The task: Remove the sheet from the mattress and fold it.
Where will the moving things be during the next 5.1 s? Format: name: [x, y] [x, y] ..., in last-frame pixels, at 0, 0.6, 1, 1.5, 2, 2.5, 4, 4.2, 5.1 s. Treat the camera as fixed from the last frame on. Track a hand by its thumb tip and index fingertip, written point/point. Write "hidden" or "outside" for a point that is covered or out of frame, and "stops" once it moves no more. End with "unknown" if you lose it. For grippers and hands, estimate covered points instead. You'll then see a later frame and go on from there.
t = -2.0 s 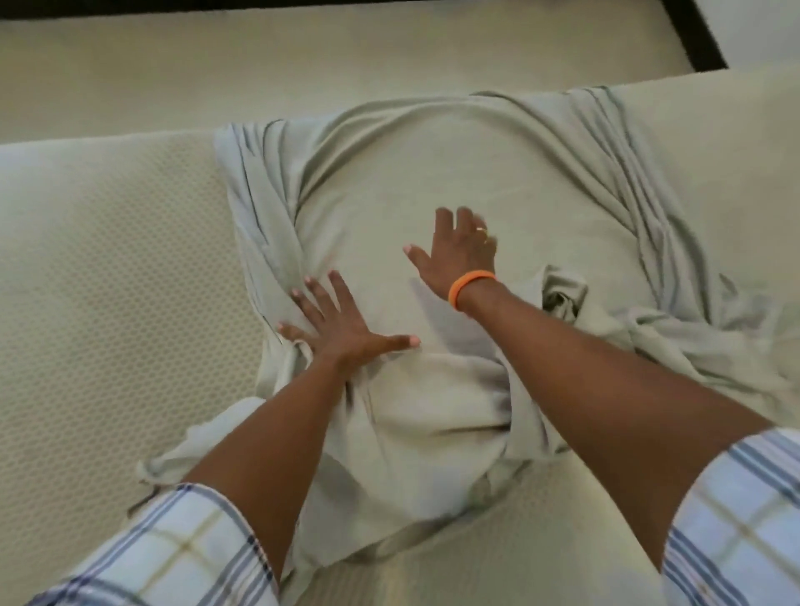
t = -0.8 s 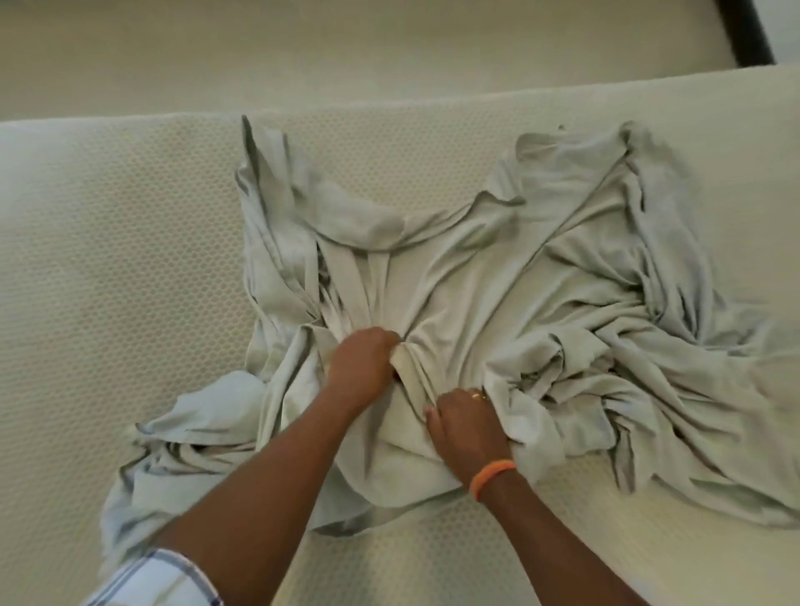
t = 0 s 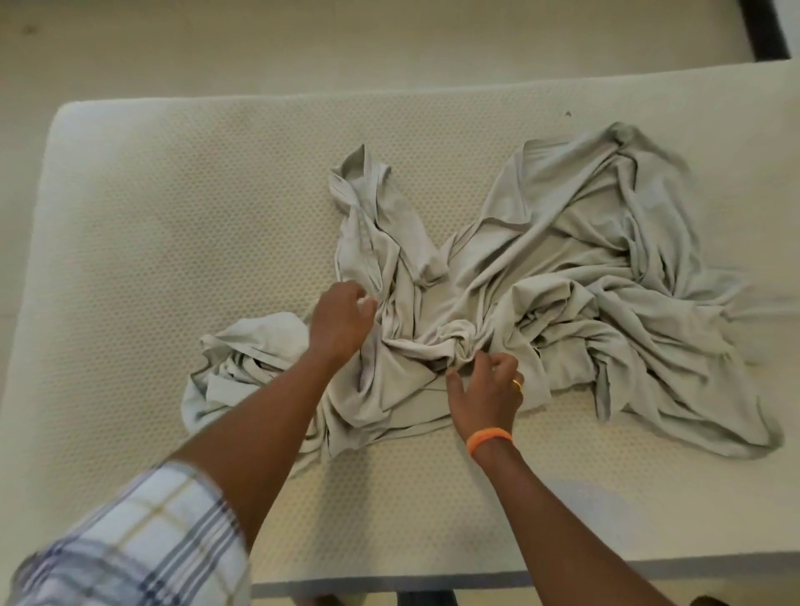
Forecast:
grey bed sheet: [481, 312] [519, 302] [513, 298] outside hidden hidden hidden hidden hidden
left hand: [375, 296]/[363, 297] [401, 345]/[401, 355] [280, 544]/[316, 542] unknown
right hand: [450, 371]/[473, 365] [451, 284]/[450, 323] [486, 343]/[471, 367] unknown

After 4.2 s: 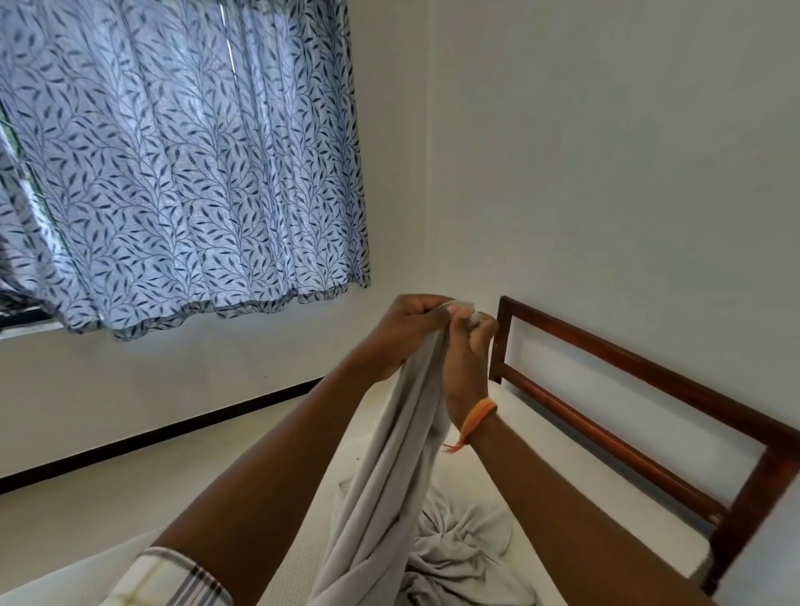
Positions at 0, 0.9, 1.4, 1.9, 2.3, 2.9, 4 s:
grey bed sheet: [400, 487] [401, 497] [435, 481] [418, 480] [429, 480] [407, 493] [390, 487]
left hand: [453, 307]/[467, 313] [451, 317]/[457, 332] [436, 417]/[404, 426] [445, 303]/[437, 330] [432, 390]/[407, 399] [414, 314]/[404, 330] [391, 276]/[378, 299]
right hand: [460, 312]/[458, 319] [449, 303]/[421, 315] [543, 247]/[525, 290] [481, 286]/[445, 310] [490, 257]/[504, 296] [397, 333]/[408, 328] [392, 278]/[398, 306]

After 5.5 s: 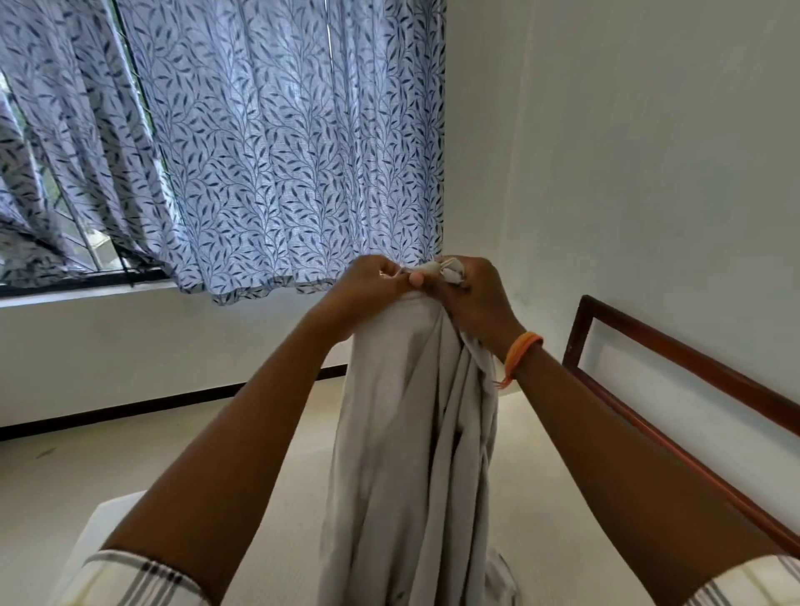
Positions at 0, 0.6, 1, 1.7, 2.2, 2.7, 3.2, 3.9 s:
grey bed sheet: [412, 450] [457, 449] [424, 471] [449, 445] [429, 457] [425, 478] [428, 495] [450, 472]
left hand: [422, 274]/[407, 287] [413, 431]/[408, 452] [428, 306]/[435, 305] [360, 369]/[369, 391] [398, 359]/[393, 353] [398, 354]/[400, 377] [427, 358]/[431, 378] [395, 340]/[389, 360]
right hand: [411, 273]/[418, 282] [495, 218]/[510, 258] [412, 328]/[415, 320] [489, 243]/[497, 263] [427, 328]/[435, 335] [447, 329]/[429, 319] [437, 344]/[420, 350] [549, 293]/[535, 306]

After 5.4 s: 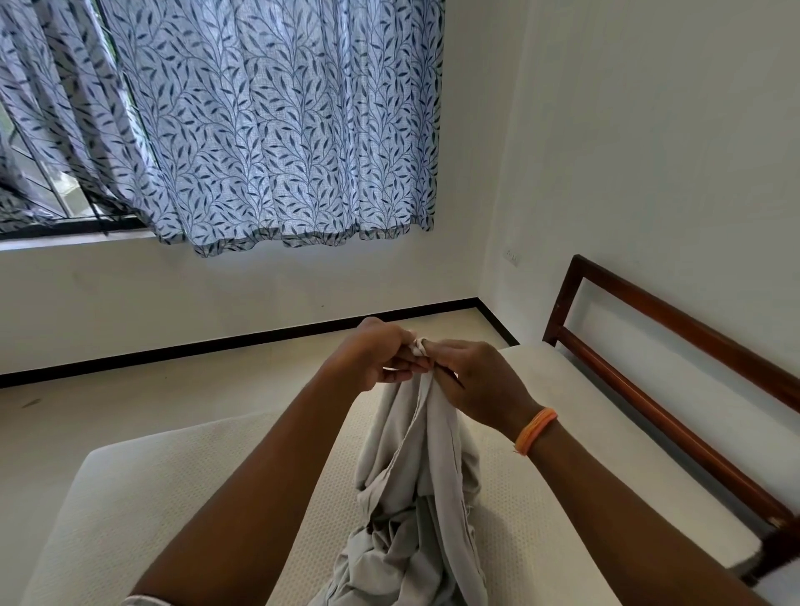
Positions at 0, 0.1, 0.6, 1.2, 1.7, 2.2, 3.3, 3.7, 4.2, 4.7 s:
grey bed sheet: [415, 494] [415, 495] [416, 503] [424, 490] [456, 465] [469, 423] [429, 280] [419, 280] [425, 289] [433, 293]
left hand: [413, 335]/[424, 350] [415, 339]/[425, 353] [410, 347]/[428, 363] [418, 341]/[427, 352] [485, 342]/[470, 342] [476, 317]/[451, 349] [392, 151]/[379, 213] [367, 158]/[356, 183] [367, 174]/[347, 187] [379, 176]/[353, 187]
right hand: [427, 360]/[414, 345] [427, 359]/[414, 351] [434, 354]/[425, 341] [461, 329]/[451, 334] [504, 291]/[492, 300] [548, 243]/[533, 248] outside outside [572, 1]/[551, 1] [589, 32]/[567, 31]

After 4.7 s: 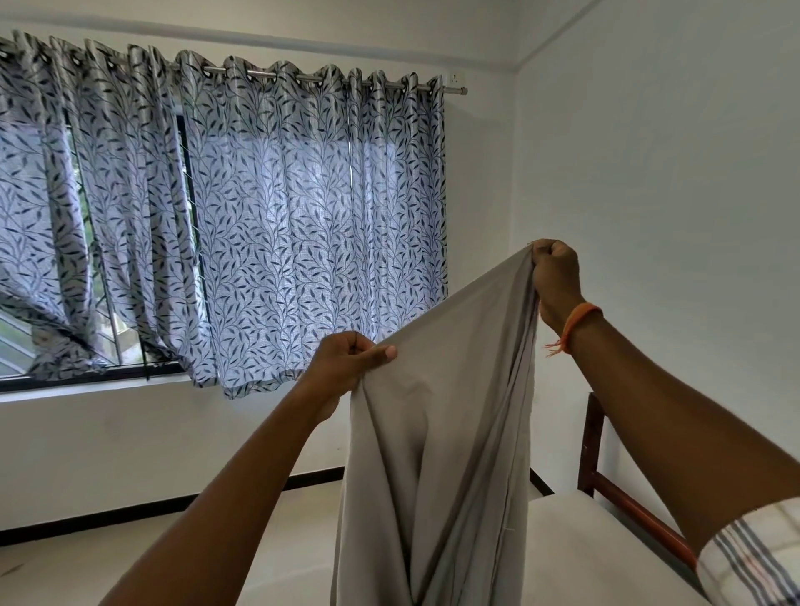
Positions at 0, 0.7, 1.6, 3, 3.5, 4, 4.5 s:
grey bed sheet: [444, 444] [447, 468] [470, 477] [465, 517] [459, 501] [449, 502] [434, 550]
left hand: [396, 351]/[376, 358] [431, 336]/[421, 357] [471, 406]/[440, 425] [458, 415]/[465, 407] [422, 414]/[428, 409] [400, 390]/[405, 406] [450, 348]/[463, 371]
right hand: [540, 248]/[525, 247] [545, 287]/[538, 281] [499, 239]/[493, 250] [511, 233]/[497, 244] [528, 237]/[514, 248] [545, 248]/[532, 257] [455, 335]/[455, 343]

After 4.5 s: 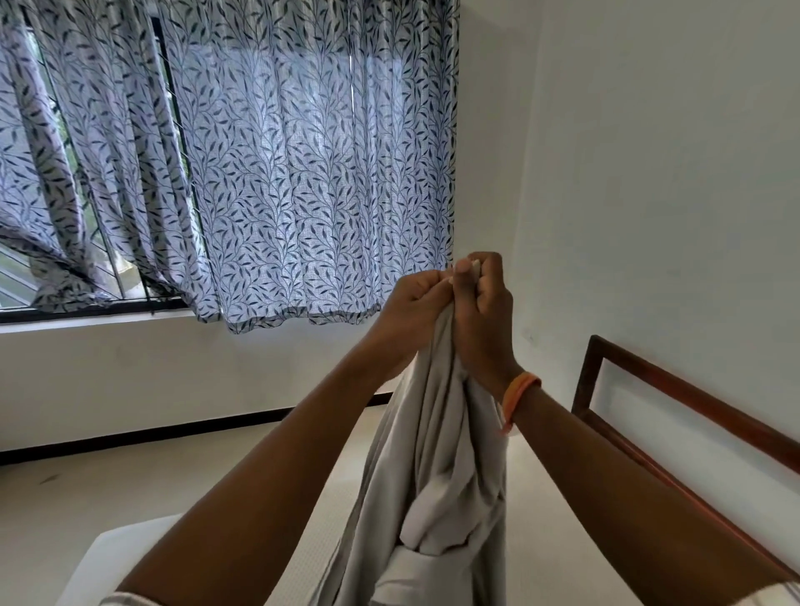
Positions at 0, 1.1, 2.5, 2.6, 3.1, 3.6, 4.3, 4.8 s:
grey bed sheet: [431, 475] [464, 428] [425, 460] [425, 462] [457, 446] [450, 449] [431, 478] [437, 474]
left hand: [456, 277]/[469, 301] [396, 343]/[402, 356] [442, 281]/[429, 307] [438, 281]/[436, 302] [434, 375]/[403, 384] [348, 376]/[346, 392] [370, 348]/[348, 379] [393, 367]/[365, 377]
right hand: [463, 262]/[462, 273] [502, 191]/[515, 206] [445, 262]/[425, 276] [443, 260]/[423, 284] [486, 208]/[505, 246] [507, 211]/[522, 253] [429, 286]/[450, 314] [433, 318]/[453, 330]

